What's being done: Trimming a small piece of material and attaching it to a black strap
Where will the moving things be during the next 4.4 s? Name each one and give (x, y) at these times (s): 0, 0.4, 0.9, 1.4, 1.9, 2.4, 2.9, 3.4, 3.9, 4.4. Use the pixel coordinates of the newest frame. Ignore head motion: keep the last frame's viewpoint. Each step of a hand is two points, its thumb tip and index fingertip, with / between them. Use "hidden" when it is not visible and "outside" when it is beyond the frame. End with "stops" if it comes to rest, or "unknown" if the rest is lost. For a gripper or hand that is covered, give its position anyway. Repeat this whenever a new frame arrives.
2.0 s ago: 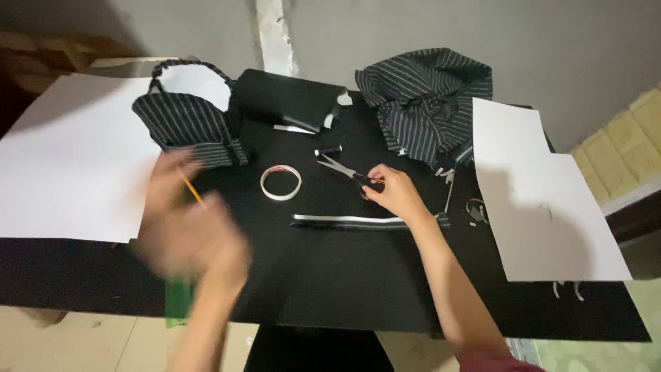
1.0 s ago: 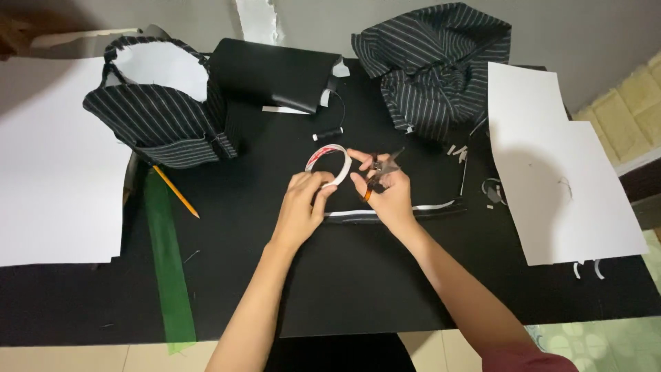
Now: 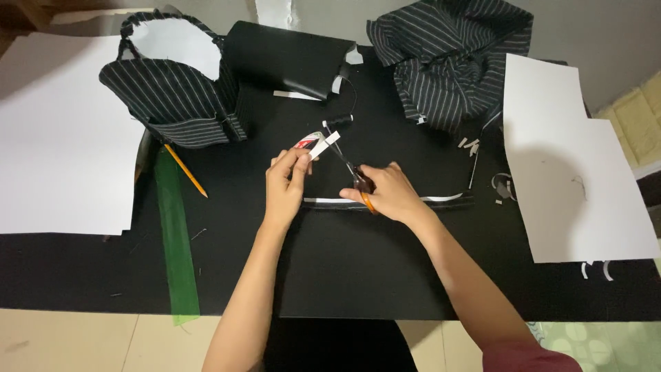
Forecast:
orange-handled scissors: (353, 172) (344, 182) (344, 176) (356, 163) (344, 179) (343, 177) (356, 163) (342, 187) stops
white tape roll: (308, 148) (311, 147) (312, 148) (275, 151) (277, 156) stops
small white tape piece: (325, 144) (330, 145) (323, 144) (334, 134) (313, 164) (311, 161) (276, 140) (305, 148) (312, 151) (312, 151)
left hand: (306, 155)/(316, 161) (311, 156)/(320, 163) (310, 155)/(318, 163) (291, 155)/(288, 154) (306, 164)/(307, 164) (312, 164)/(309, 165) (276, 146)/(276, 143) (306, 156)/(301, 148) (313, 161)/(292, 130) (314, 160)/(292, 137)
right hand: (340, 196)/(363, 190) (333, 204)/(360, 204) (336, 203)/(365, 196) (351, 184)/(377, 176) (355, 186)/(357, 161) (361, 188)/(363, 175) (345, 183)/(367, 175) (328, 205)/(349, 212) stops

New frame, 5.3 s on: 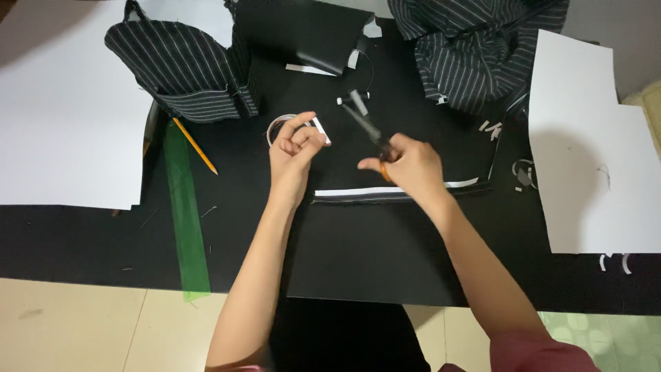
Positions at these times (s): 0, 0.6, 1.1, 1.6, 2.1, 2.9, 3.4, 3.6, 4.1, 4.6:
black fabric strap with white edge: (398, 193) (398, 193) (398, 193) (403, 196) (394, 194) (424, 176) (421, 175) (422, 175) (425, 178) (396, 172)
small white tape piece: (321, 130) (350, 131) (376, 136) (372, 133) (368, 130) (348, 170) (349, 169) (350, 169) (353, 170) (345, 164)
small white tape piece: (358, 102) (358, 124) stops
left hand: (323, 138)/(311, 112) (328, 149)/(326, 112) (333, 168)/(345, 137) (328, 195)/(331, 185) (333, 193)/(334, 175) (351, 172)/(352, 163) (345, 174)/(352, 164) (344, 173)/(351, 165) (350, 174)/(351, 166) (336, 166)/(336, 158)
right hand: (360, 167)/(390, 164) (395, 145)/(396, 128) (386, 143)/(385, 139) (380, 185)/(382, 150) (359, 194)/(372, 137) (357, 167)/(356, 170) (355, 170)/(358, 170) (354, 170)/(356, 170) (359, 169)/(358, 171) (362, 159)/(365, 146)

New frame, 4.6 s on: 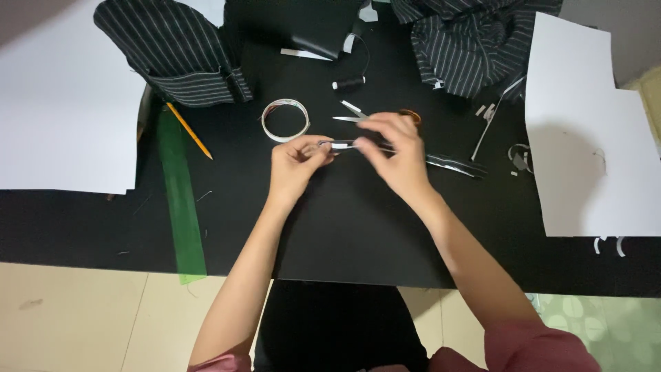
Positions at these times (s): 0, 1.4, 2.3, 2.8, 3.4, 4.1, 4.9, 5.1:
black fabric strap with white edge: (390, 151) (424, 164) (412, 159) (411, 158) (408, 152) (401, 159) (433, 178) (432, 181)
left hand: (330, 147)/(331, 139) (326, 149)/(324, 148) (337, 162)/(345, 156) (335, 162)/(342, 154) (343, 169)/(347, 160) (329, 153)/(331, 147) (330, 145)/(339, 144) (344, 154)/(345, 151)
right hand: (357, 139)/(359, 126) (361, 138)/(357, 133) (344, 156)/(345, 154) (344, 158)/(343, 155) (348, 160)/(345, 160) (464, 88)/(460, 100) (350, 159)/(349, 152) (349, 157)/(345, 152)

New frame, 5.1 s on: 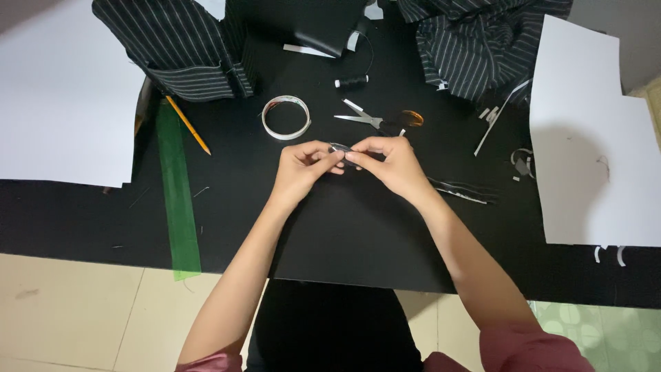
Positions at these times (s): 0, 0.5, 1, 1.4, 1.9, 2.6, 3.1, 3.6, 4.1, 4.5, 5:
black fabric strap with white edge: (432, 184) (421, 163) (420, 166) (426, 169) (425, 175) (380, 180) (384, 185) (421, 194) (367, 167) (373, 167) (372, 164)
small white tape piece: (353, 105) (353, 105) (353, 105) (353, 105) (353, 105) (351, 104) (354, 89) (344, 109) (338, 136) (333, 152) (337, 149)
left hand: (343, 154)/(344, 151) (327, 153)/(334, 156) (337, 153)/(339, 148) (337, 154)/(340, 144) (330, 144)/(331, 138) (294, 138)/(284, 113) (315, 157)/(324, 150) (328, 149)/(320, 134) (330, 148)/(327, 143) (334, 152)/(332, 150) (334, 152)/(336, 150)
right hand: (348, 158)/(344, 152) (351, 152)/(337, 147) (342, 158)/(346, 155) (345, 151)/(344, 149) (345, 154)/(343, 151) (356, 112)/(356, 104) (361, 95)/(361, 92) (342, 161)/(348, 114) (344, 150)/(345, 138) (342, 153)/(343, 150) (343, 151)/(347, 149)

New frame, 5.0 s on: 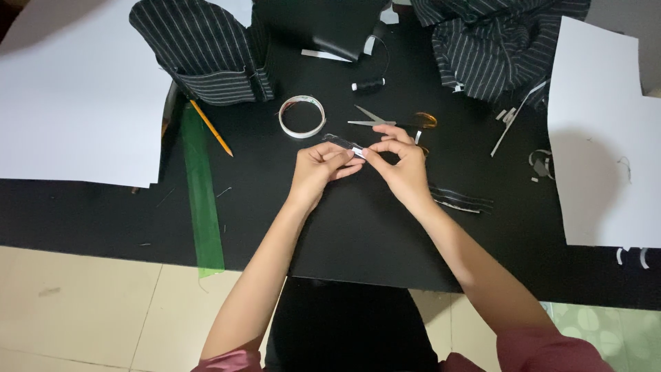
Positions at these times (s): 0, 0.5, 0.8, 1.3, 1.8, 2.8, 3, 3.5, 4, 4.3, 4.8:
black fabric strap with white edge: (390, 165) (390, 162) (389, 162) (393, 169) (396, 163) (378, 118) (376, 119) (379, 118) (375, 116) (374, 115) (384, 110)
left hand: (355, 154)/(356, 151) (360, 154)/(356, 153) (353, 149)/(350, 152) (352, 148)/(350, 148) (357, 165)/(358, 157) (362, 164)/(366, 155) (363, 169)/(370, 160) (361, 165)/(367, 157) (363, 165)/(368, 159) (366, 169)/(370, 164) (365, 159)/(369, 150)
right hand: (363, 153)/(367, 150) (365, 154)/(368, 152) (361, 154)/(365, 150) (374, 142)/(373, 142) (366, 162)/(369, 162) (365, 159)/(368, 159) (367, 162)/(370, 162) (368, 159)/(366, 160) (369, 158)/(366, 158) (369, 160)/(368, 162) (401, 135)/(394, 138)

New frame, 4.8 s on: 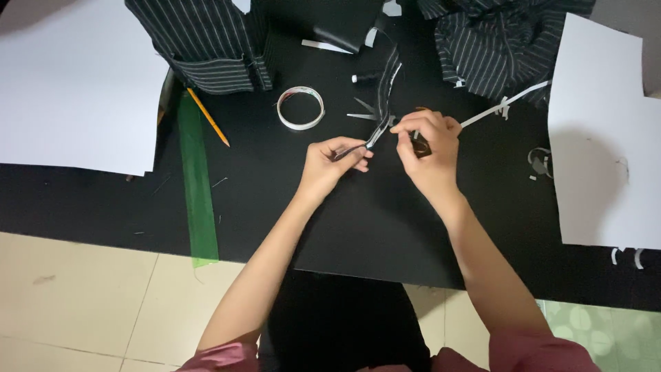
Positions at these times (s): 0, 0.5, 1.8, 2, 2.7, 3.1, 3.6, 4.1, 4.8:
black fabric strap with white edge: (384, 103) (379, 102) (390, 108) (394, 109) (402, 155) (398, 166) (397, 163) (429, 169) (430, 170)
left hand: (364, 152)/(368, 143) (364, 155)/(367, 146) (354, 143)/(356, 144) (357, 150)/(361, 148) (363, 172)/(371, 165) (351, 169)/(356, 158) (357, 163)/(361, 162) stops
right hand: (401, 128)/(393, 131) (369, 147)/(369, 149) (657, 103)/(624, 124) outside (390, 160)/(390, 150) (405, 167)/(404, 165) (377, 174)/(378, 165) (374, 165)/(378, 166) (368, 163)/(372, 161)

